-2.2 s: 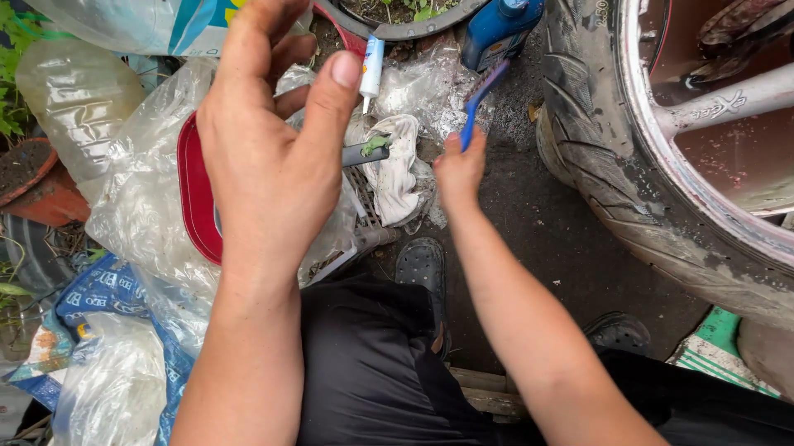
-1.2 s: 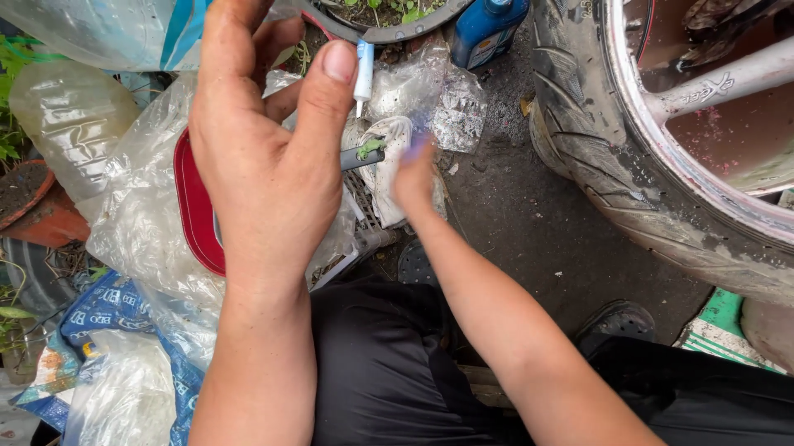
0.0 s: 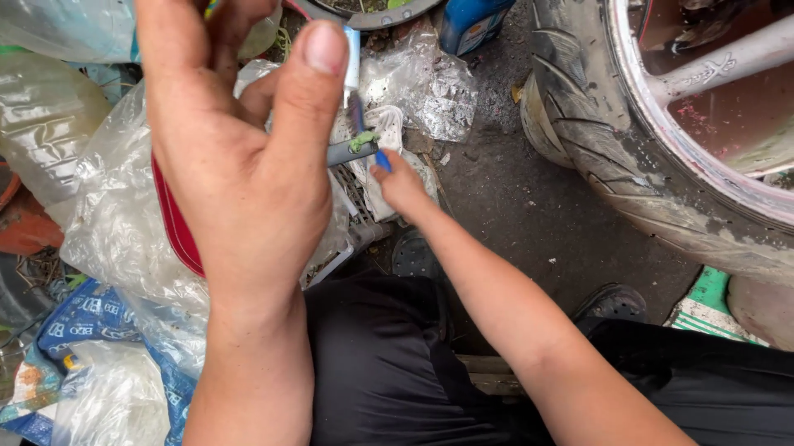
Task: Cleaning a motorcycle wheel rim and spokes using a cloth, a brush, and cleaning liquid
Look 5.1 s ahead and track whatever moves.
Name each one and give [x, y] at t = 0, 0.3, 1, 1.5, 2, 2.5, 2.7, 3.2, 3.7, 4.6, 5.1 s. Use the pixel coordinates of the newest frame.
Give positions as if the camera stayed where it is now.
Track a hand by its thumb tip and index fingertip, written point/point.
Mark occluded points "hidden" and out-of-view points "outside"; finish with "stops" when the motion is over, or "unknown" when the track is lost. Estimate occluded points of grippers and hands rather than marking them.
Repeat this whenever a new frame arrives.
blue-handled scrub brush: [370, 140] [392, 128] [448, 96] [405, 158] [435, 140] [371, 148] [444, 140] [406, 129] [412, 128] [378, 161] [432, 144]
left hand: [327, 20]/outside [357, 11]/outside [330, 25]/outside [304, 8]/outside [294, 2]/outside [266, 7]/outside outside [304, 7]/outside [309, 5]/outside outside unknown
right hand: [374, 163]/[377, 149] [380, 176]/[387, 153] [433, 135]/[446, 121] [427, 186]/[401, 176] [460, 172]/[433, 159] [383, 173]/[386, 156] [398, 176]/[397, 158] [398, 158]/[403, 149] [389, 177]/[404, 162] [401, 186]/[393, 187] [457, 175]/[433, 173]

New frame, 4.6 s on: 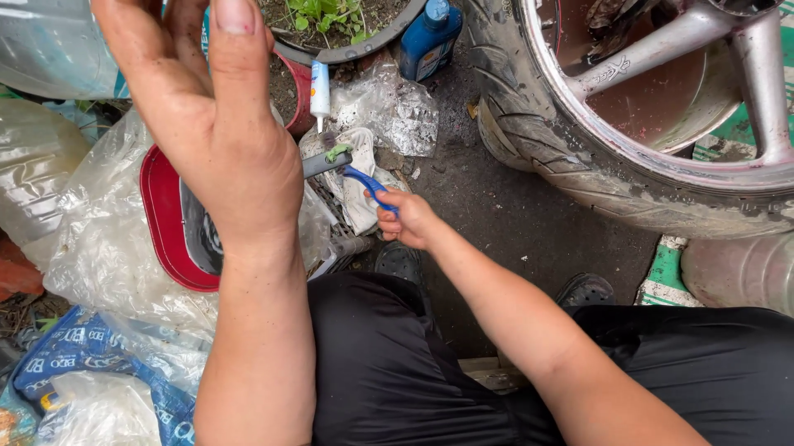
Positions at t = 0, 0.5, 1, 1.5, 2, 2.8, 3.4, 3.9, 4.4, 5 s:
blue-handled scrub brush: [354, 175] [401, 156] [402, 161] [387, 189] [472, 186] [750, 131] [694, 111] [611, 120] [613, 122] [615, 125]
right hand: [377, 197]/[369, 198] [427, 181]/[404, 182] [381, 194]/[383, 186] [403, 204]/[399, 205] [509, 208]/[476, 217] outside [752, 108]/[755, 112] [628, 126]/[630, 117] [640, 119]/[638, 110] [629, 127]/[617, 116]

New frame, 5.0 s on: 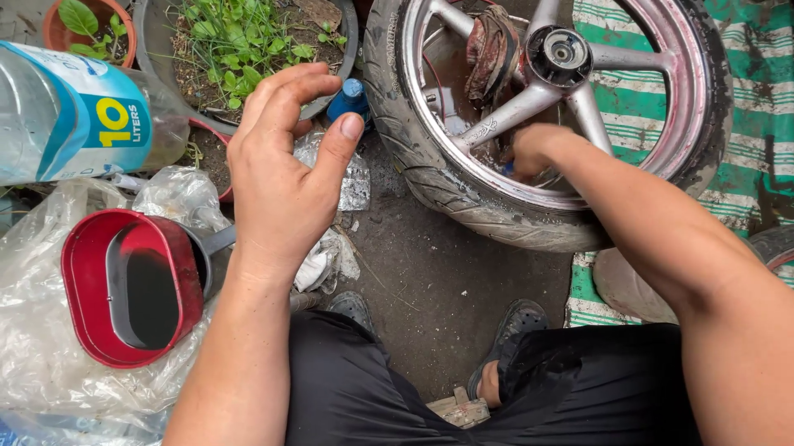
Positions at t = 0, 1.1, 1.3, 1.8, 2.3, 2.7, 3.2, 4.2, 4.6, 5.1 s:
blue-handled scrub brush: [509, 168] [576, 158] [583, 122] [525, 94] [511, 39] [526, 85] [510, 47] [546, 106] [534, 115] [524, 120]
dirty reddish-brown cloth: [493, 56] [493, 56] [493, 56] [472, 29] [456, 37] stops
left hand: [351, 116]/[339, 88] [416, 125]/[403, 100] [473, 104]/[461, 88] [448, 41]/[468, 28] [417, 61]/[397, 17] [416, 32]/outside [421, 26]/outside [420, 26]/outside [440, 29]/outside [483, 48]/outside
right hand: [518, 169]/[509, 161] [598, 174]/[614, 163] [613, 172]/[614, 135] [540, 146]/[541, 106] [524, 99]/[530, 66] [542, 133]/[545, 97] [524, 112]/[528, 71] [577, 141]/[573, 108] [555, 134]/[554, 116] [557, 133]/[551, 112]

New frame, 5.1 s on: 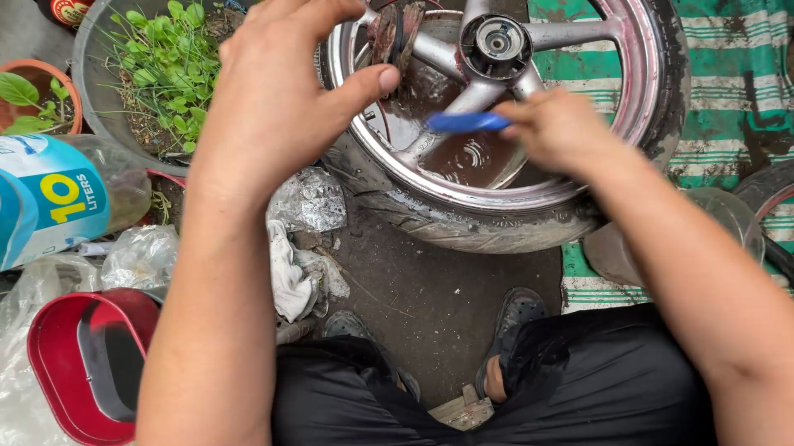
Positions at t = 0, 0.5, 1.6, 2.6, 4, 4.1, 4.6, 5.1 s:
blue-handled scrub brush: [478, 121] [490, 105] [451, 128] [523, 158] [457, 175] [453, 176] hidden hidden
left hand: [391, 86]/[367, 17] [371, 186]/[340, 148] [475, 175]/[471, 141] [413, 156]/[393, 123] [565, 115]/[531, 125] [553, 112]/[518, 126] [479, 125]/[466, 117] [534, 122]/[527, 124]
right hand: [512, 130]/[504, 107] [511, 123]/[500, 107] [455, 166]/[448, 138] [544, 178]/[551, 174] [484, 174]/[489, 179] [484, 169]/[489, 177] [473, 179]/[472, 174] [474, 172]/[476, 172]

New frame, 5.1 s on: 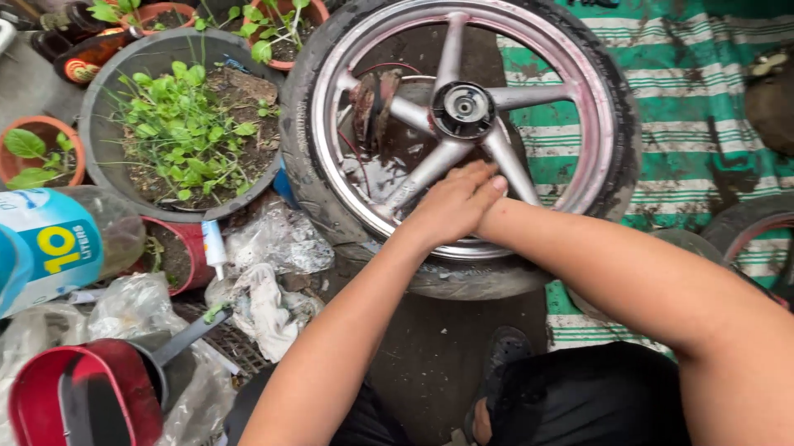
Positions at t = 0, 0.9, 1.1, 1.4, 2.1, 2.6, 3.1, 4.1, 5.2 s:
blue-handled scrub brush: hidden hidden hidden [472, 202] [347, 115] [347, 59] [340, 94] [453, 221] [381, 176]
left hand: [497, 171]/[495, 170] [432, 193]/[429, 184] [428, 186]/[428, 175] [414, 181]/[414, 171] [354, 221]/[305, 153] [348, 215]/[302, 151] [347, 214]/[307, 148] [348, 218]/[312, 154] [358, 215]/[317, 152]
right hand: [455, 210]/[457, 210] [441, 208]/[442, 208] [447, 210]/[450, 207] [502, 198]/[505, 202] [370, 147]/[363, 139] [364, 95]/[359, 82] [363, 119]/[356, 103] [474, 222]/[480, 220] [405, 193]/[398, 176]

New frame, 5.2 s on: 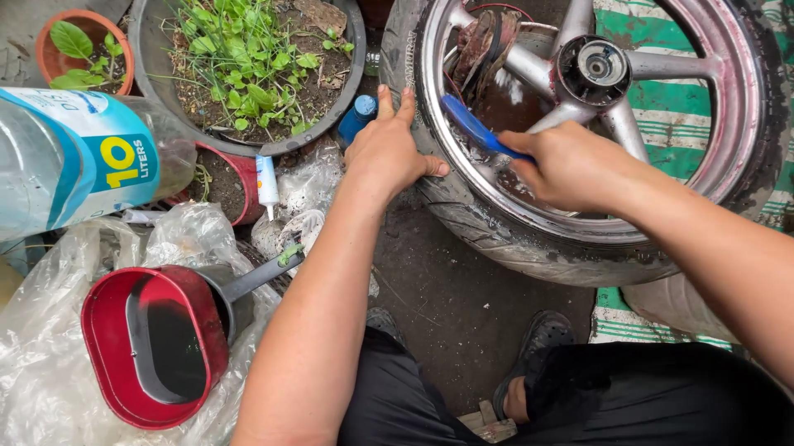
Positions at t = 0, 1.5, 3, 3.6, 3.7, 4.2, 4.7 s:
blue-handled scrub brush: [484, 134] [455, 142] [453, 103] [446, 135] [459, 177] [463, 185] [438, 128]
left hand: [446, 174]/[407, 96] [410, 170]/[392, 80] [409, 172]/[391, 80] [407, 171]/[390, 76] [409, 169]/[390, 76] [404, 175]/[392, 85] [403, 176]/[393, 88]
right hand: [512, 157]/[499, 137] [474, 181]/[471, 150] [460, 144]/[462, 117] [464, 174]/[458, 146] [480, 211]/[472, 176] [489, 224]/[478, 187] [458, 165]/[454, 138]

